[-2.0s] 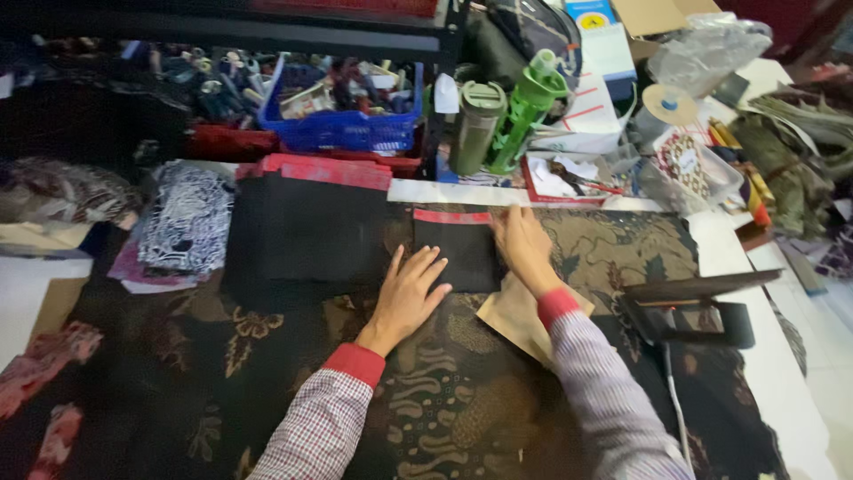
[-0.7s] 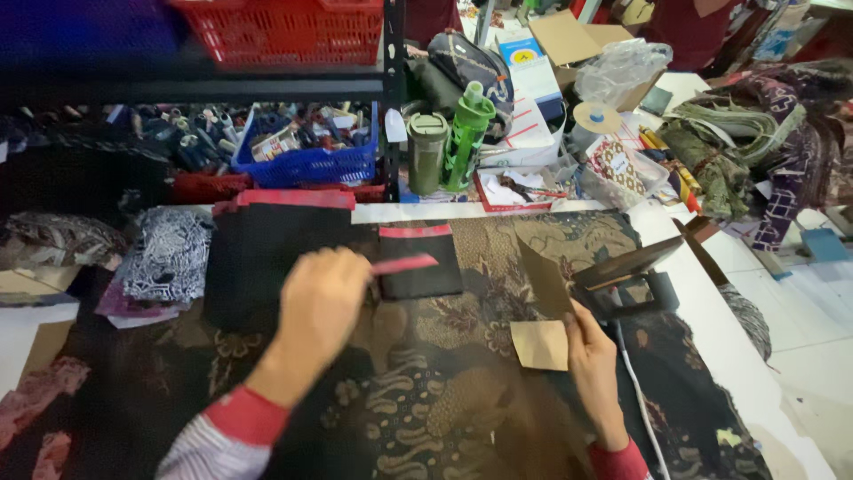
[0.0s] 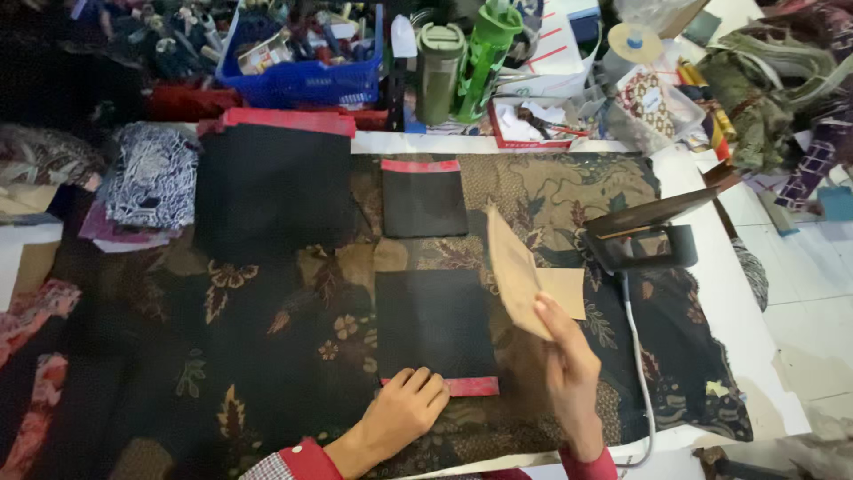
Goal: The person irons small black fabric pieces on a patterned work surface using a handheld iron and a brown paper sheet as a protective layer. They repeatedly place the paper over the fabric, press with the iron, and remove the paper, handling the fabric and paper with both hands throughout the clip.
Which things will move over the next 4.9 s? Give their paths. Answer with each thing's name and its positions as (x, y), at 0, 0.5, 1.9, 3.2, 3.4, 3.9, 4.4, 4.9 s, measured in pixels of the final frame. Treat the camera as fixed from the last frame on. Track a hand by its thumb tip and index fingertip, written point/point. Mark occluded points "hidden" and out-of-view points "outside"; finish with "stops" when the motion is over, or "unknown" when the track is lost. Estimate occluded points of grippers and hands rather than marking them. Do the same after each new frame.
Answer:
large brown paper template: (514, 273) (436, 342) stops
black fabric piece with red trim: (433, 328) (435, 282) stops
left hand: (434, 403)/(442, 384) (398, 358)/(391, 315) (407, 393)/(397, 299) (400, 399)/(398, 302) (411, 385)/(402, 299) (449, 393)/(476, 324) (451, 391)/(476, 331) (458, 371)/(489, 335)
right hand: (553, 339)/(540, 306) (466, 389)/(446, 360) (485, 374)/(472, 346) (485, 377)/(475, 348) (486, 378)/(475, 348) (486, 378)/(473, 349) (485, 379)/(482, 345) (488, 390)/(507, 371)

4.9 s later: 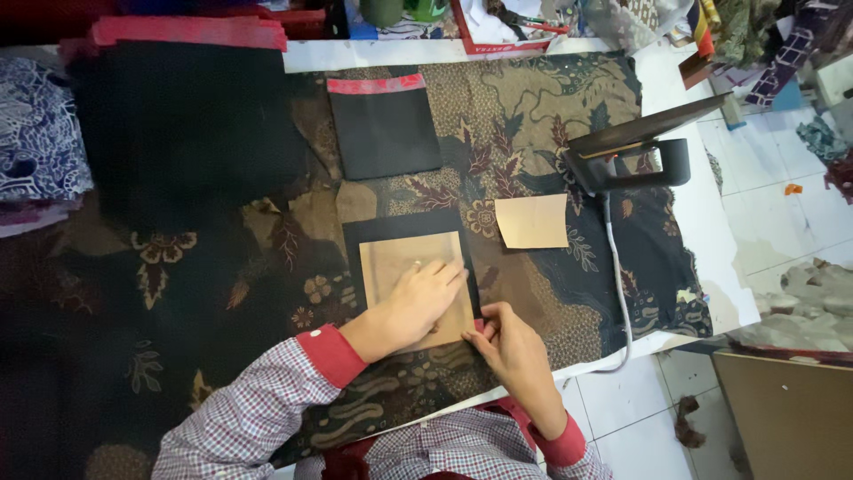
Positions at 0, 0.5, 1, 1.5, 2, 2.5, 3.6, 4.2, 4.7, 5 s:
clothes iron: (634, 149) (634, 149) (634, 149) (578, 285) (504, 340) (485, 298) (490, 327) (638, 142) (613, 137) (613, 137)
small brown paper sheet: (532, 221) (532, 221) (532, 221) (532, 221) (532, 221) (532, 221) (532, 221) (532, 221) (529, 217) (520, 236)
left hand: (433, 318)/(464, 277) (441, 319)/(469, 286) (435, 327)/(467, 287) (439, 325)/(463, 291) (436, 329)/(462, 292) (424, 320)/(442, 274) (422, 310)/(462, 251) (418, 321)/(453, 261) (418, 312)/(454, 259) (417, 305)/(450, 258)
right hand: (467, 334)/(485, 312) (463, 366)/(472, 324) (614, 196)/(661, 181) (592, 273)/(616, 274) (516, 334)/(541, 328) (499, 284)/(527, 286) (501, 320)/(528, 316) (642, 175)/(657, 165) (530, 257)/(526, 215) (536, 275)/(516, 237)

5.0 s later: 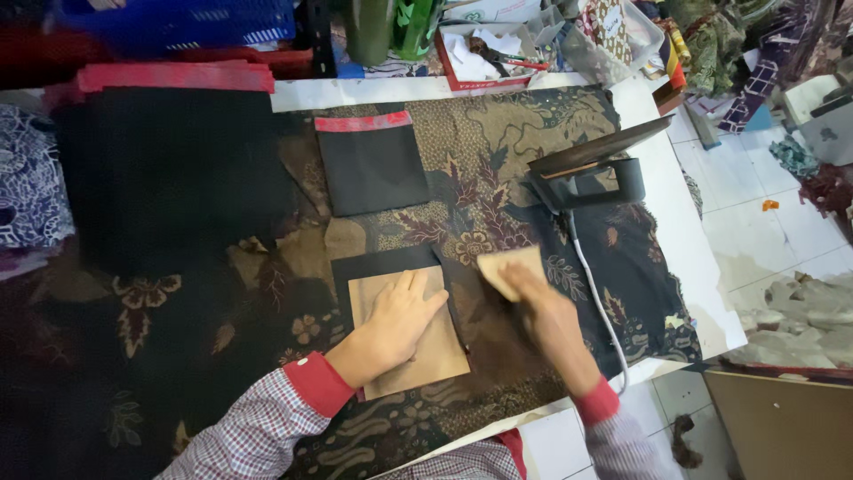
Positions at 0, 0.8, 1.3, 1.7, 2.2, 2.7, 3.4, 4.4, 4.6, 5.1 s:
clothes iron: (593, 169) (593, 169) (593, 169) (593, 169) (593, 169) (593, 169) (593, 169) (494, 336) (446, 418) (403, 438)
small brown paper sheet: (510, 271) (445, 265) (487, 206) (495, 212) stops
left hand: (411, 343)/(443, 294) (412, 358)/(432, 264) (403, 362)/(399, 309) (378, 359)/(383, 293) (348, 386)/(332, 348) (353, 392)/(349, 346) (358, 390)/(366, 311) (358, 381)/(360, 312) stops
right hand: (529, 307)/(506, 271) (462, 291)/(435, 273) (496, 237)/(485, 205) (401, 372)/(385, 316) (393, 375)/(373, 322) (393, 374)/(372, 319) (401, 351)/(396, 308) (514, 323)/(522, 317) (453, 414)/(473, 382) (399, 467)/(428, 436)

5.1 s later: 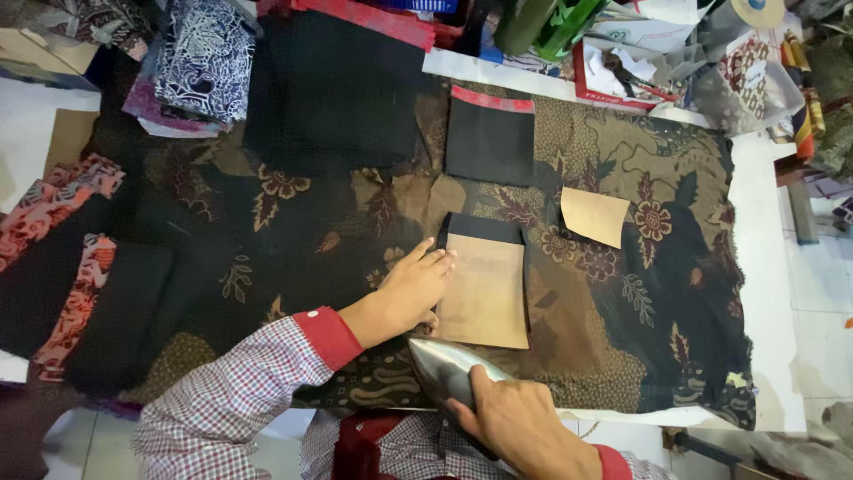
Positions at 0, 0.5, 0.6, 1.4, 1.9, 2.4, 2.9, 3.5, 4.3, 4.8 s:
clothes iron: (460, 383) (464, 361) (461, 353) (461, 311) (463, 308) (465, 270) (482, 270) (712, 227) (718, 221) (718, 221)
small brown paper sheet: (593, 216) (593, 216) (593, 216) (593, 216) (593, 216) (593, 216) (593, 216) (593, 216) (419, 237) (441, 245)
left hand: (428, 323)/(449, 265) (438, 275)/(448, 267) (439, 267)/(444, 264) (459, 243)/(461, 246) (458, 212)/(454, 213) (464, 181)/(469, 174) (441, 314)/(448, 298) (469, 315)/(460, 256) (483, 312)/(482, 294) (492, 311)/(493, 299)
right hand: (453, 404)/(484, 388) (465, 375)/(491, 364) (463, 360)/(490, 355) (462, 304)/(489, 305) (462, 300)/(491, 300) (464, 246)/(491, 251) (487, 236)/(517, 237) (706, 246)/(713, 245) (455, 246)/(420, 238) (466, 260)/(440, 245)

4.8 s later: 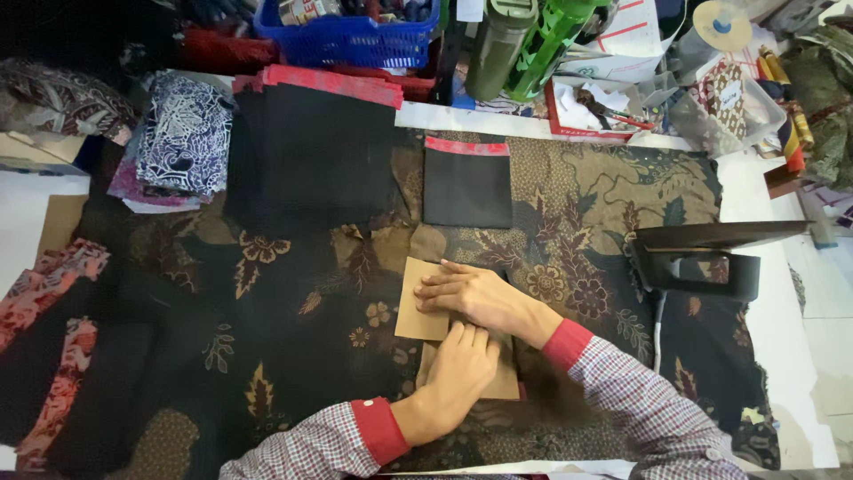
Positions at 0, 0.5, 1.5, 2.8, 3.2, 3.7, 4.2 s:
clothes iron: (700, 257) (700, 257) (700, 257) (700, 257) (700, 257) (617, 297) (553, 316)
small brown paper sheet: (425, 299) (553, 225) (606, 236) stops
black fabric piece with red trim: (507, 340) (507, 340) (466, 271) (471, 277) (467, 278) (466, 278) (456, 274)
left hand: (482, 362)/(482, 349) (476, 350)/(482, 336) (487, 354)/(516, 311) (490, 350)/(514, 308) (494, 344)/(517, 307) (499, 347)/(514, 317) (488, 325)/(493, 318)
right hand: (449, 314)/(422, 301) (566, 269)/(565, 226) (514, 276)/(516, 261) (527, 308)/(529, 277) (669, 297)/(725, 302) (603, 290)/(635, 290) (547, 303)/(585, 281)

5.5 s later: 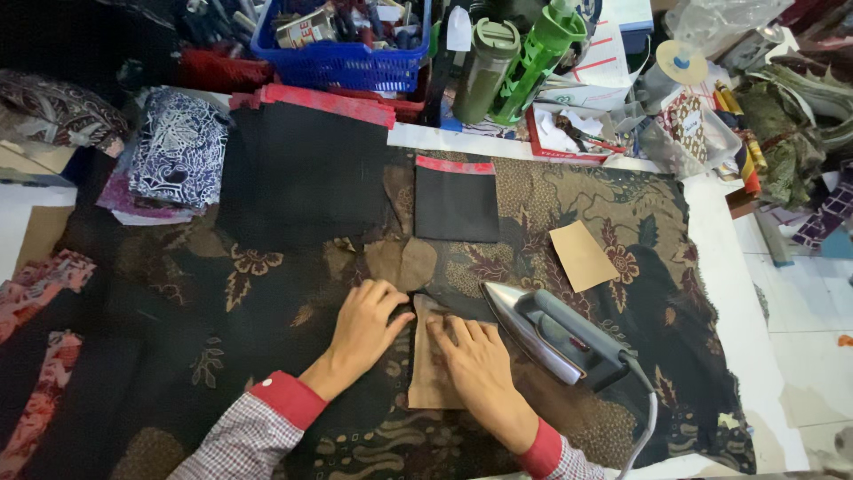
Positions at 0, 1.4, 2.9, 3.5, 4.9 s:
clothes iron: (553, 336) (553, 336) (499, 298) (470, 304) (677, 243)
black fabric piece with red trim: (453, 305) (434, 293) (450, 301) stops
left hand: (410, 317)/(405, 302) (413, 333)/(416, 304) (415, 335)/(414, 314) (404, 319)/(404, 304) (418, 329)/(421, 297)
right hand: (443, 353)/(434, 319) (421, 298)/(420, 289) (480, 294)/(517, 282) (447, 309)/(477, 294) (551, 247)/(573, 227)

